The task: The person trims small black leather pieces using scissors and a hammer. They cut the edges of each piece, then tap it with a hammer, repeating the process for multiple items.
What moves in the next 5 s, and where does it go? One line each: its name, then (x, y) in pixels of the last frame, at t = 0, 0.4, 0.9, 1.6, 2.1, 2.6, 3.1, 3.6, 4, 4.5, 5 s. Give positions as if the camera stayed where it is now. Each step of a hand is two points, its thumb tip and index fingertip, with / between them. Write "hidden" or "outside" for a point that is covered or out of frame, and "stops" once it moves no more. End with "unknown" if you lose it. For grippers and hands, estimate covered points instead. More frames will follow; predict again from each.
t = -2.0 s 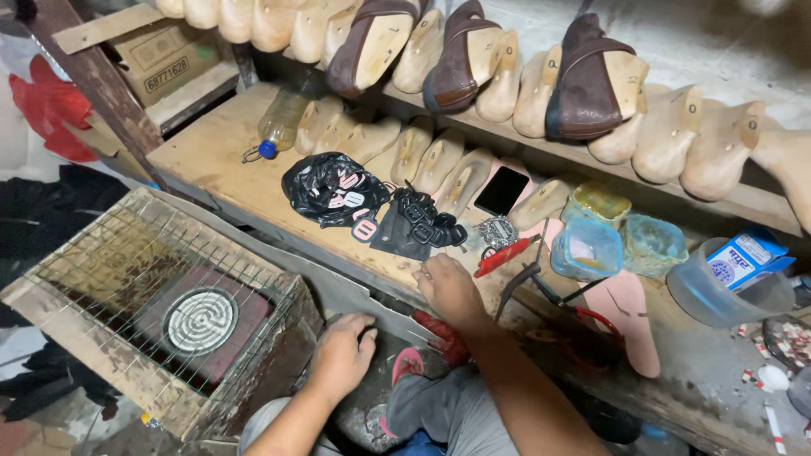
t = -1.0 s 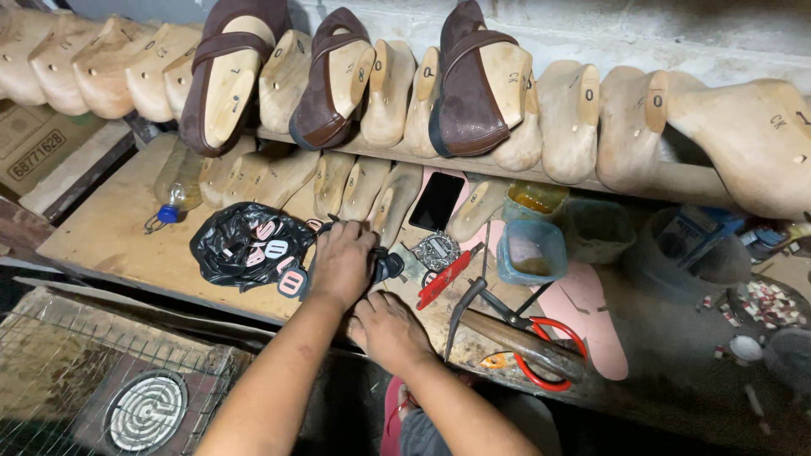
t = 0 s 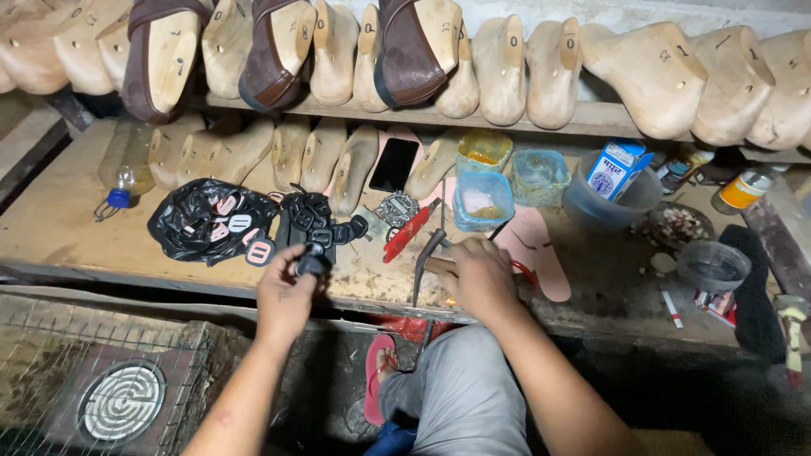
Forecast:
small black leather-covered buckle piece: (310, 263) (327, 345) (273, 341) (276, 326) (260, 338) (250, 350) (256, 347) (255, 353) (258, 357) (261, 359) (241, 351)
red-handled scissors: (509, 269) (509, 269) (476, 267) (450, 287) (345, 382) (339, 386) (342, 392) (349, 391) (347, 393) (352, 396) (353, 402)
wooden-handled cobbler's hammer: (446, 267) (431, 280) (428, 287) stops
left hand: (313, 270)/(306, 250) (322, 346)/(317, 326) (265, 347)/(262, 327) (268, 335)/(263, 319) (246, 342)/(249, 326) (231, 355)/(241, 340) (238, 352)/(242, 340) (238, 354)/(248, 343) (240, 357)/(247, 347) (241, 362)/(249, 351) (236, 362)/(242, 338)
right hand: (442, 276)/(446, 258) (431, 299)/(436, 272) (480, 281)/(494, 267) (446, 307)/(444, 306) (361, 395)/(339, 407) (357, 398)/(343, 406) (354, 408)/(342, 413) (357, 412)/(355, 411) (357, 406)/(352, 412) (358, 417)/(356, 416) (359, 432)/(358, 422)

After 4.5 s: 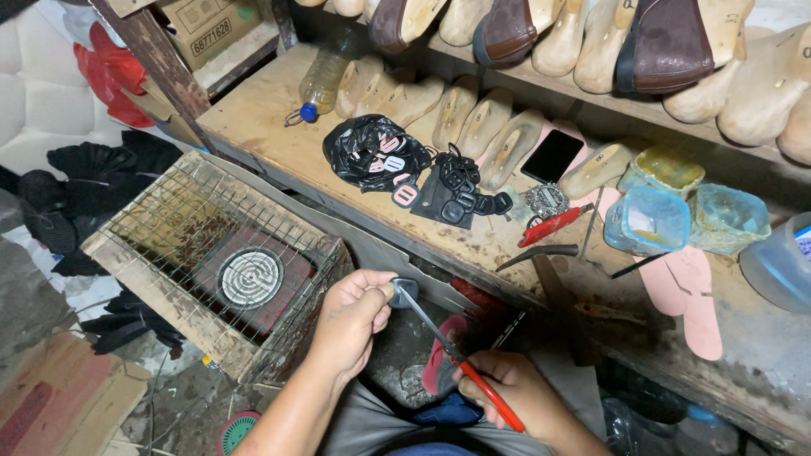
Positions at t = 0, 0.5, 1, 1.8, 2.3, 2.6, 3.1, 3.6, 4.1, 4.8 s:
small black leather-covered buckle piece: (403, 294) (388, 280) (401, 283) (401, 296) (400, 299) (400, 300) (394, 283) (399, 288) (398, 275) (337, 242)
red-handled scissors: (461, 362) (461, 367) (454, 359) (459, 364) (457, 369) (457, 369) (452, 369) (451, 366) (437, 346) (384, 306)
left hand: (387, 289)/(395, 283) (382, 287)/(392, 269) (381, 275)/(393, 282) (388, 276)/(400, 293) (388, 280)/(396, 299) (388, 284)/(395, 302) (387, 292)/(386, 280) (383, 285)/(388, 288) (381, 280)/(390, 283) (321, 248)/(330, 251)
right hand: (464, 383)/(458, 382) (461, 397)/(460, 388) (461, 383)/(448, 383) (473, 370)/(454, 387) (455, 393)/(462, 392) (456, 394)/(469, 397) (459, 393)/(445, 392) (459, 387)/(442, 387) (438, 364)/(431, 371) (385, 330)/(387, 331)

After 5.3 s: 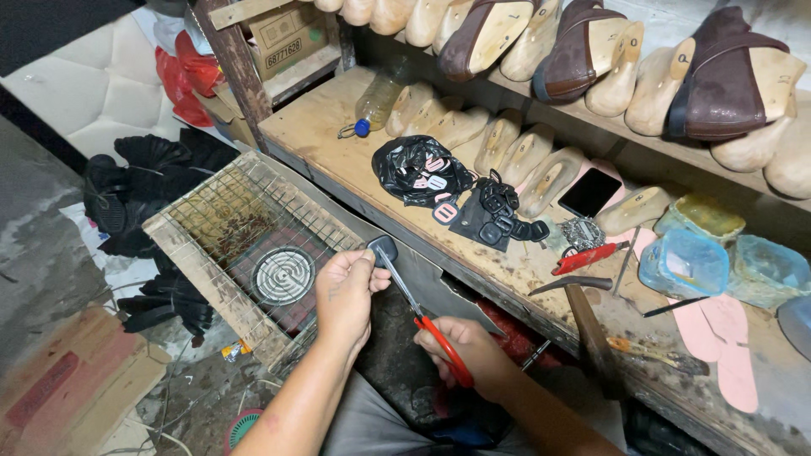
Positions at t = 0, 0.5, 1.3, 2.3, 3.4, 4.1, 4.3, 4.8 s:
small black leather-covered buckle piece: (383, 251) (386, 253) (389, 263) (389, 275) (387, 271) (388, 283) (390, 283) (392, 288)
red-handled scissors: (422, 318) (422, 324) (437, 329) (437, 337) (434, 346) (437, 341) (440, 341) (444, 343)
left hand: (369, 254)/(376, 255) (371, 256)/(379, 260) (374, 258)/(380, 257) (376, 268)/(385, 273) (380, 276)/(381, 266) (376, 269)/(383, 280) stops
right hand: (422, 337)/(421, 347) (424, 341)/(416, 349) (448, 345)/(433, 358) (442, 352)/(438, 365) (448, 345)/(431, 365) (431, 372)/(449, 358) (432, 372)/(454, 357) (435, 373)/(459, 363)

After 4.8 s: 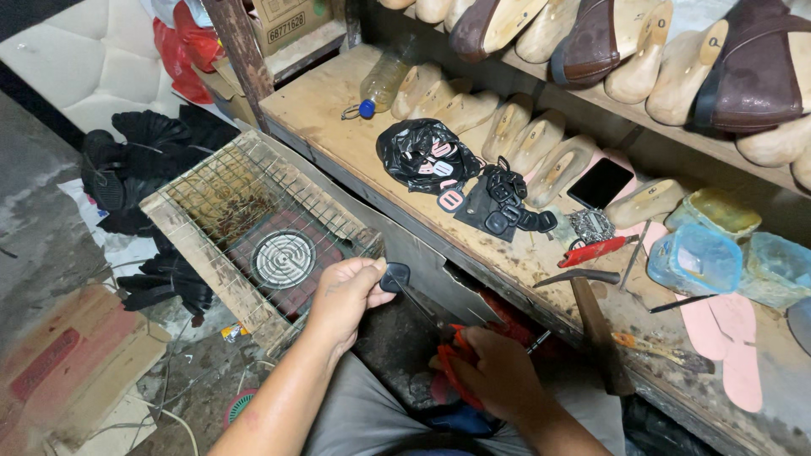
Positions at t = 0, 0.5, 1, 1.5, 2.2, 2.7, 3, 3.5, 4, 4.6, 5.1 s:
small black leather-covered buckle piece: (395, 277) (368, 273) (397, 287) (440, 288) (439, 293) (440, 298) (450, 281) (438, 301) (438, 302) (447, 311) (498, 282)
red-handled scissors: (447, 336) (483, 340) (615, 279) (624, 281) stops
left hand: (381, 262)/(392, 272) (353, 264)/(362, 267) (392, 294)/(393, 276) (438, 296)/(441, 282) (441, 302)/(442, 282) (440, 309)/(439, 289) (444, 306)/(454, 291) (431, 306)/(439, 301) (435, 311)/(439, 289) (448, 317)/(451, 300) (492, 285)/(499, 279)
right hand: (437, 365)/(461, 356) (480, 346)/(495, 335) (615, 305)/(631, 301) (466, 296)/(460, 279) (456, 308)/(447, 291) (456, 314)/(451, 308) (461, 296)/(443, 293) (454, 305)/(449, 296) (446, 315)/(448, 305) (463, 326)/(457, 321) (564, 343)/(588, 291)

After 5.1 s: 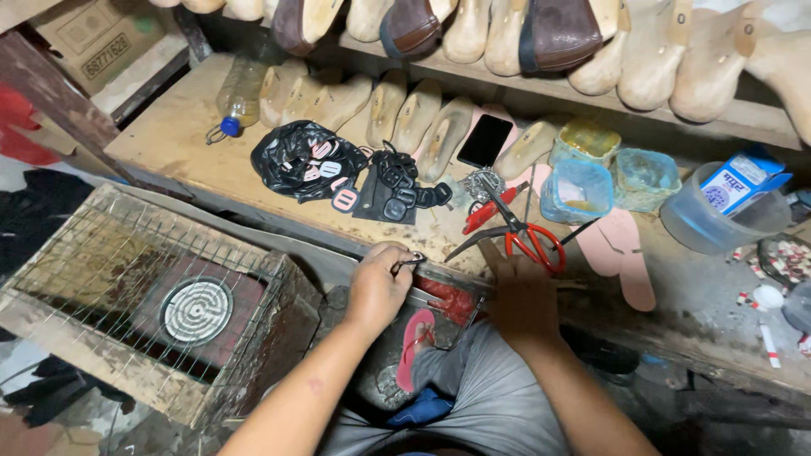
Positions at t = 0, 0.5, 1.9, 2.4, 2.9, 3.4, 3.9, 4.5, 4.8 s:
small black leather-covered buckle piece: (408, 263) (430, 253) (428, 258) (426, 252) (409, 274) (411, 287) (402, 292) stops
wooden-handled cobbler's hammer: (501, 267) (499, 265) (456, 269) (468, 267) (462, 319) (447, 341) (432, 344) (456, 342) (442, 352)
left hand: (403, 269)/(408, 260) (428, 265)/(431, 252) (427, 270)/(413, 234) (423, 267)/(418, 242) (405, 278)/(412, 267) (406, 296)/(415, 283) (403, 292)/(408, 285) (394, 295)/(403, 282) (392, 297)/(402, 283)
right hand: (483, 301)/(489, 246) (503, 296)/(501, 257) (453, 290)/(455, 253) (468, 282)/(471, 252) (446, 320)/(445, 306) (430, 348)/(426, 335) (420, 349)/(423, 337) (447, 345)/(450, 321) (425, 356)/(422, 340)

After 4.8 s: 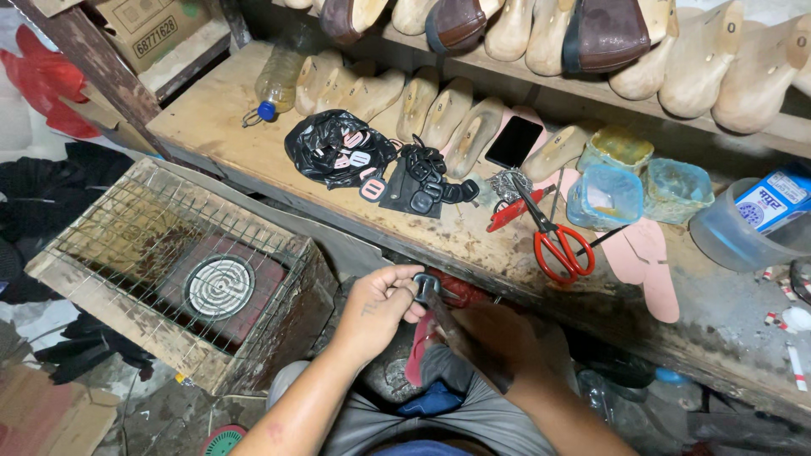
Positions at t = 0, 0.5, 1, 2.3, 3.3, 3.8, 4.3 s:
small black leather-covered buckle piece: (426, 286) (435, 309) (427, 264) (454, 252) (440, 246) (444, 262) (449, 275)
wooden-handled cobbler's hammer: (463, 341) (480, 330) (499, 292) (488, 242) (508, 271) (472, 300) (486, 306)
left hand: (413, 286)/(423, 274) (418, 302)/(434, 292) (413, 271)/(417, 263) (443, 267)/(450, 257) (436, 250)/(440, 241) (440, 263)/(449, 256) (444, 279)/(451, 271)
right hand: (444, 345)/(441, 329) (440, 333)/(446, 335) (485, 308)/(485, 289) (474, 258)/(472, 244) (487, 278)/(492, 265) (469, 303)/(469, 287) (473, 312)/(470, 303)

